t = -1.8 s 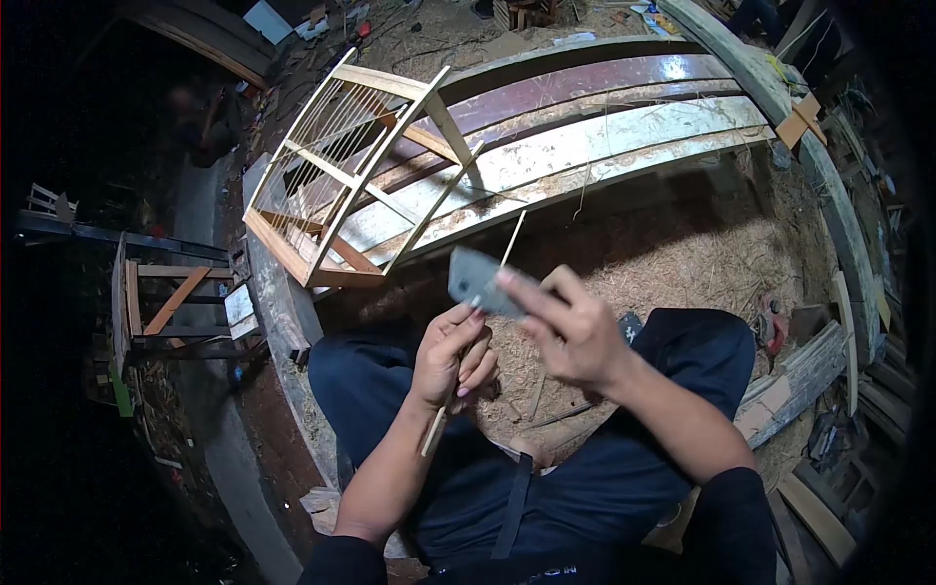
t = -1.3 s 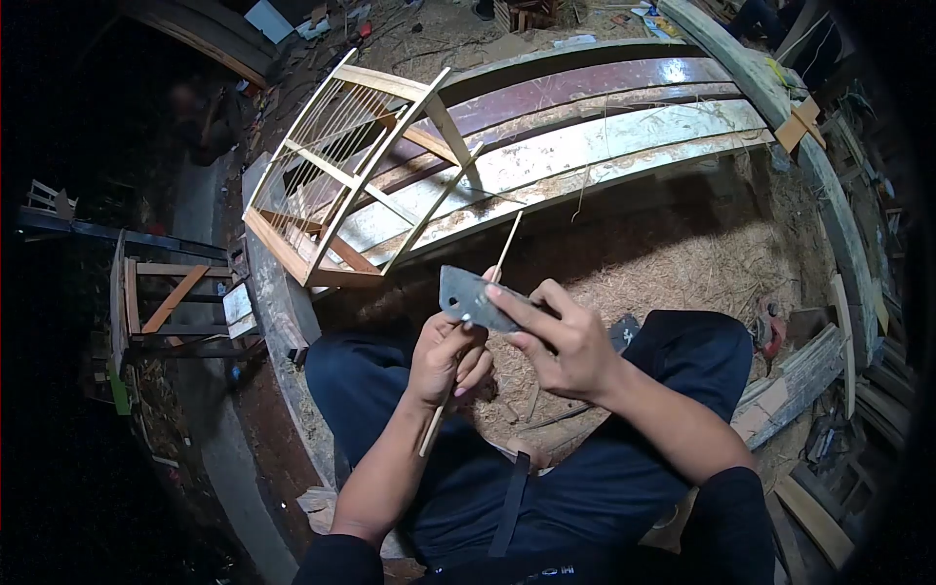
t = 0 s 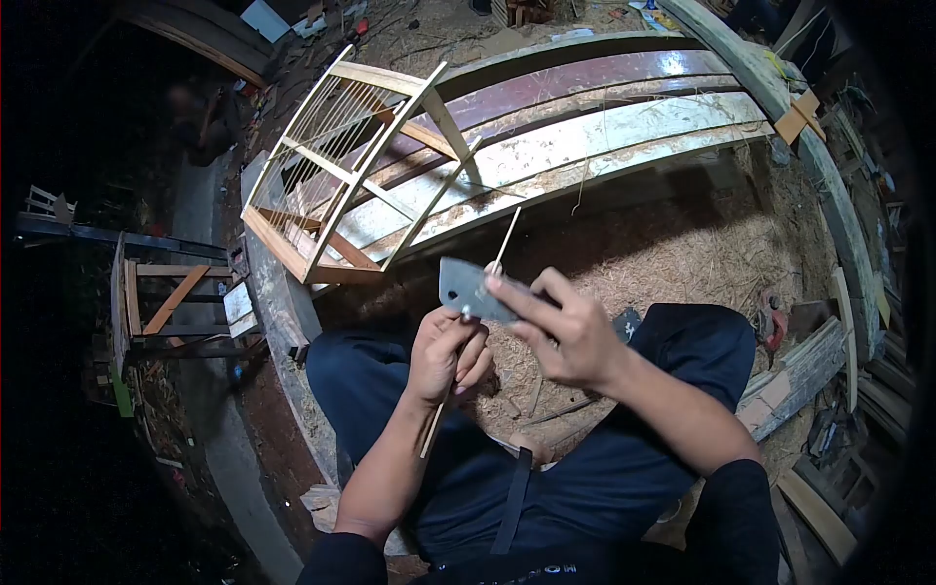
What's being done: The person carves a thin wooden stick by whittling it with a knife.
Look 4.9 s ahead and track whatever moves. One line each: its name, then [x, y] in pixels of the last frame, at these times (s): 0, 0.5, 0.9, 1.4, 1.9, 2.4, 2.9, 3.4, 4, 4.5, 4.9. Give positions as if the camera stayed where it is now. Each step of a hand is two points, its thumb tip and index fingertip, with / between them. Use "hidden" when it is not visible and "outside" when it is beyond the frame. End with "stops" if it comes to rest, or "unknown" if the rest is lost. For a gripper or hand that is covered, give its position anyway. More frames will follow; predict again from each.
thin wooden stick: [471, 331] [485, 333] [504, 335] [527, 316] [519, 309] [505, 303] [500, 314] [490, 316] [523, 323] [531, 326] [521, 323]
flat steel knife with a hole in the blade: [515, 306] [606, 249] [603, 250] [631, 238] [607, 241] [551, 273] [564, 251] [567, 256] [635, 242] [640, 243] [613, 255]
left hand: [472, 307]/[496, 289] [488, 317]/[517, 284] [514, 316]/[537, 290] [524, 319]/[537, 289] [513, 312]/[530, 282] [504, 308]/[520, 272] [499, 323]/[516, 281] [488, 321]/[506, 283] [517, 324]/[539, 295] [531, 328]/[545, 298] [523, 320]/[542, 293]
right hand: [516, 325]/[495, 282] [578, 224]/[581, 189] [572, 235]/[562, 213] [602, 207]/[601, 200] [602, 218]/[581, 200] [536, 276]/[523, 231] [553, 248]/[541, 198] [553, 251]/[547, 205] [606, 217]/[600, 221] [608, 217]/[603, 224] [608, 223]/[572, 209]

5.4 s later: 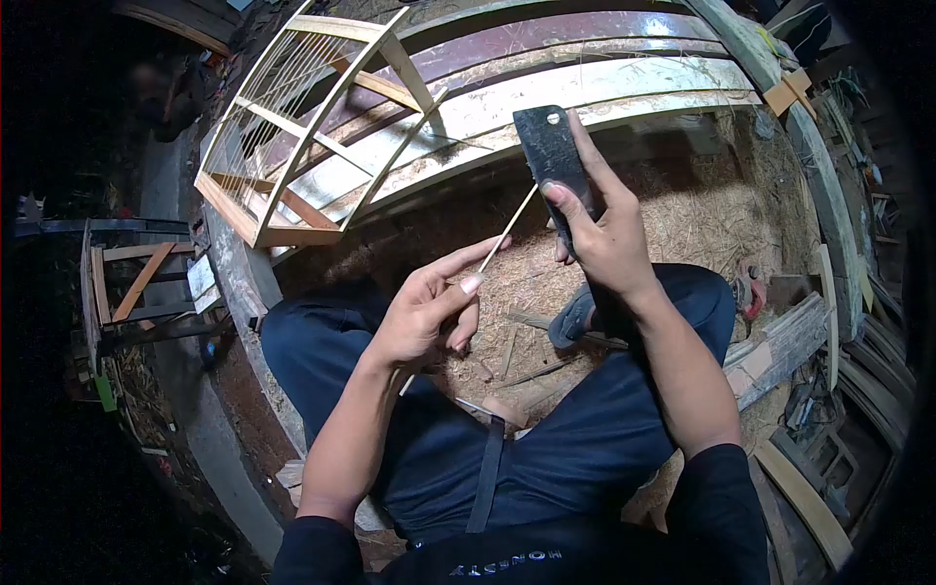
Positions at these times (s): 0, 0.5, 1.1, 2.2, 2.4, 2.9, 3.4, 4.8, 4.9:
flat steel knife with a hole in the blade: [573, 219] [541, 244] [523, 266] [525, 261] [549, 238] [558, 229] [567, 223] [561, 227] [543, 253]
left hand: [483, 275]/[505, 248] [479, 280]/[501, 276] [480, 274]/[495, 282] [484, 279]/[496, 287] [491, 282]/[503, 288] [483, 289]/[491, 287] [483, 294]/[494, 285] [489, 280]/[494, 266] [488, 280]/[493, 266]
right hand: [550, 194]/[567, 119] [521, 225]/[515, 151] [505, 258]/[493, 186] [508, 262]/[495, 189] [525, 224]/[527, 154] [537, 212]/[542, 145] [547, 204]/[553, 136] [539, 218]/[543, 148] [528, 238]/[520, 170]

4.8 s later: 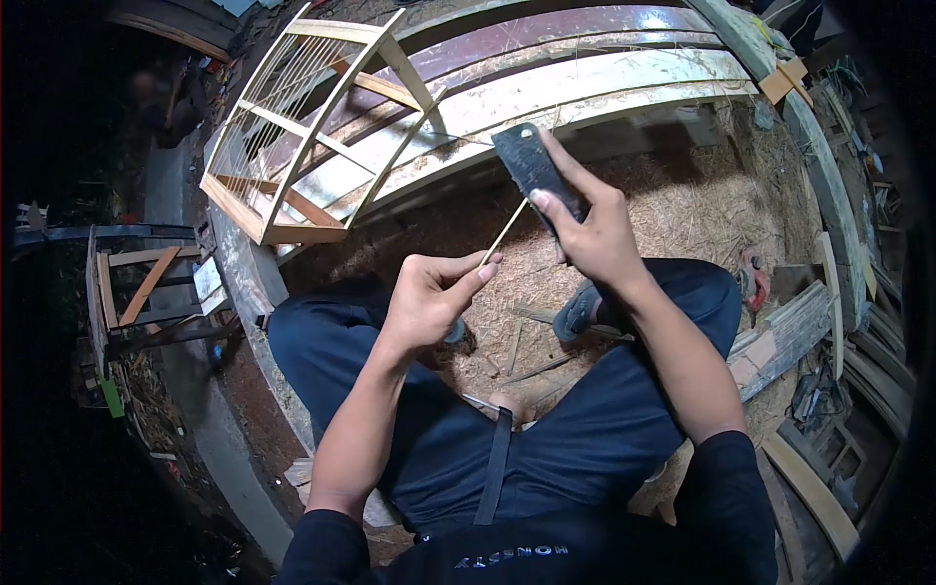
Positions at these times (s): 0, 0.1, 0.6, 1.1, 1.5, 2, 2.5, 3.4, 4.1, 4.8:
flat steel knife with a hole in the blade: [559, 215] [541, 241] [544, 234] [553, 217] [535, 247] [547, 232] [560, 211] [556, 217] [574, 204] [561, 215]
left hand: [490, 269]/[495, 256] [489, 269]/[494, 256] [489, 264]/[494, 252] [487, 268]/[491, 257] [492, 263]/[500, 256] [491, 263]/[500, 266] [493, 264]/[501, 265] [487, 274]/[497, 278] [496, 276]/[501, 268] [494, 274]/[500, 262]
right hand: [537, 207]/[538, 140] [526, 227]/[516, 160] [524, 220]/[517, 154] [534, 209]/[531, 142] [518, 242]/[505, 175] [528, 224]/[525, 156] [540, 199]/[543, 136] [541, 193]/[542, 129] [557, 184]/[561, 122] [542, 198]/[540, 131]

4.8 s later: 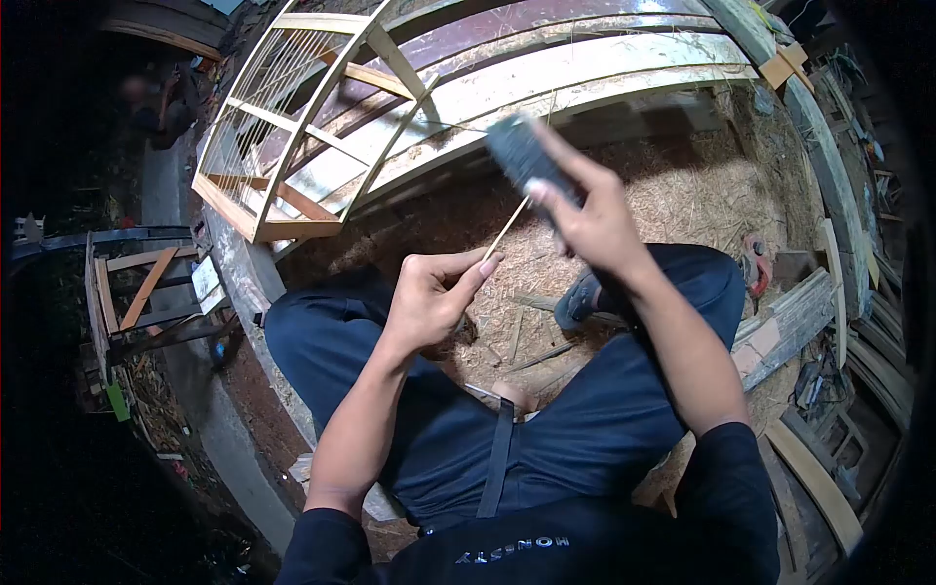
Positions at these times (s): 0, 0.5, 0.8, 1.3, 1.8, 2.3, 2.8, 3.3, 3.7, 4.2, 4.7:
flat steel knife with a hole in the blade: [559, 203] [553, 215] [555, 210] [540, 224] [535, 233] [546, 216] [547, 222] [527, 244] [608, 191] [603, 190] [572, 207]
left hand: [491, 265]/[497, 252] [483, 273]/[484, 262] [487, 272]/[485, 257] [492, 265]/[488, 250] [489, 262]/[486, 250] [487, 261]/[487, 251] [486, 265]/[485, 256] [488, 262]/[487, 251] [493, 265]/[497, 261] [493, 267]/[502, 266] [495, 254]/[507, 219]
right hand: [538, 186]/[535, 117] [535, 194]/[529, 129] [534, 190]/[532, 128] [518, 211]/[507, 149] [512, 227]/[501, 161] [528, 205]/[521, 142] [528, 208]/[525, 143] [511, 234]/[499, 162] [592, 140]/[573, 130] [567, 157]/[563, 165] [564, 137]/[546, 157]

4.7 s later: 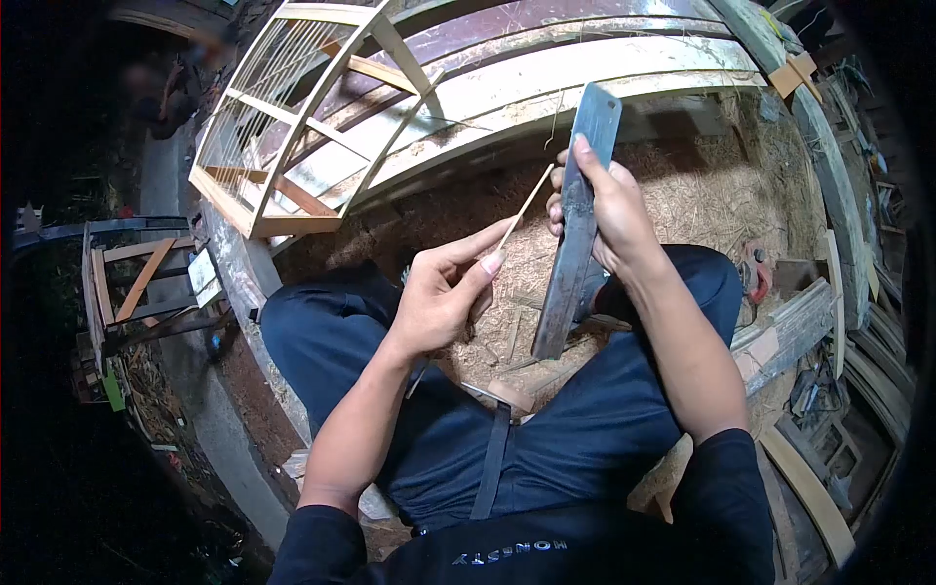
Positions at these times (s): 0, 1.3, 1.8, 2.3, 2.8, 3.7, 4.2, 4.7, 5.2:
thin wooden stick: [481, 275] [444, 365] [448, 361] [449, 353] [457, 358] [469, 355] [472, 351] [458, 341] [451, 332]
flat steel knife with a hole in the blade: [579, 212] [488, 335] [489, 316] [477, 326] [484, 319] [560, 262] [547, 272] [481, 315] [467, 310]
left hand: [500, 258]/[512, 222] [446, 331]/[465, 299] [455, 321]/[476, 292] [458, 318]/[470, 266] [464, 309]/[481, 277] [488, 325]/[500, 282] [481, 324]/[498, 283] [461, 321]/[469, 287] [453, 314]/[456, 278]
right hand: [574, 139]/[554, 159] [493, 355]/[479, 313] [495, 330]/[486, 286] [485, 338]/[475, 294] [488, 333]/[479, 292] [571, 260]/[540, 278] [551, 284]/[537, 239] [494, 342]/[485, 295] [480, 330]/[468, 285]

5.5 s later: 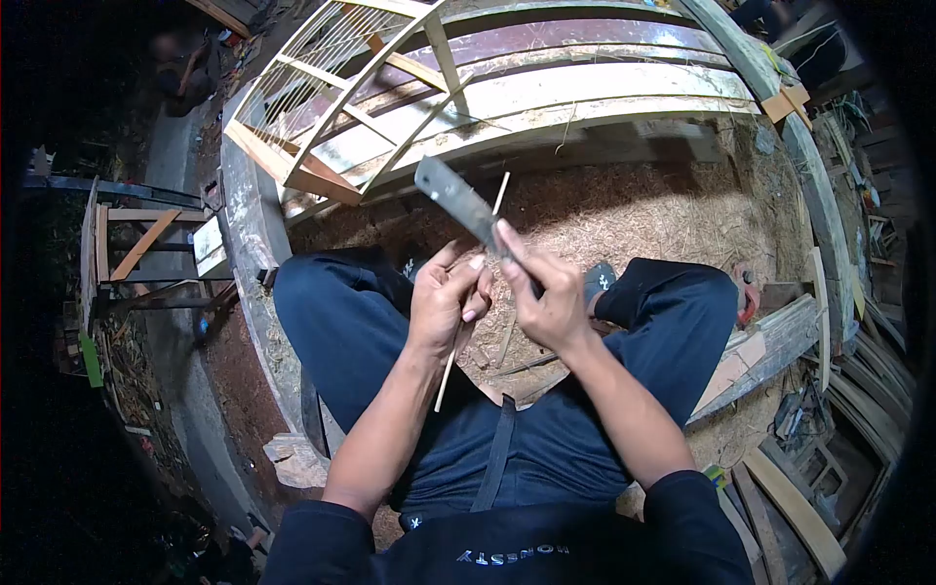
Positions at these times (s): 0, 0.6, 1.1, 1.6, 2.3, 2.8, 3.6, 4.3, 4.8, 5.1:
flat steel knife with a hole in the blade: [502, 246] [502, 247] [518, 236] [509, 248] [510, 249] [518, 231] [530, 225] [503, 257] stops
left hand: [479, 259]/[485, 236] [484, 251]/[501, 241] [494, 256]/[507, 231] [495, 252]/[507, 259] [494, 255]/[503, 230] [499, 257]/[506, 226] [504, 269]/[511, 234] [490, 255]/[505, 241] [495, 254]/[509, 235] [497, 256]/[508, 228]
right hand: [510, 267]/[506, 224] [521, 272]/[516, 233] [528, 256]/[530, 217] [518, 270]/[515, 232] [518, 267]/[516, 228] [529, 249]/[528, 208] [534, 246]/[527, 208] [511, 274]/[507, 229] [515, 264]/[508, 221] [518, 264]/[513, 219]

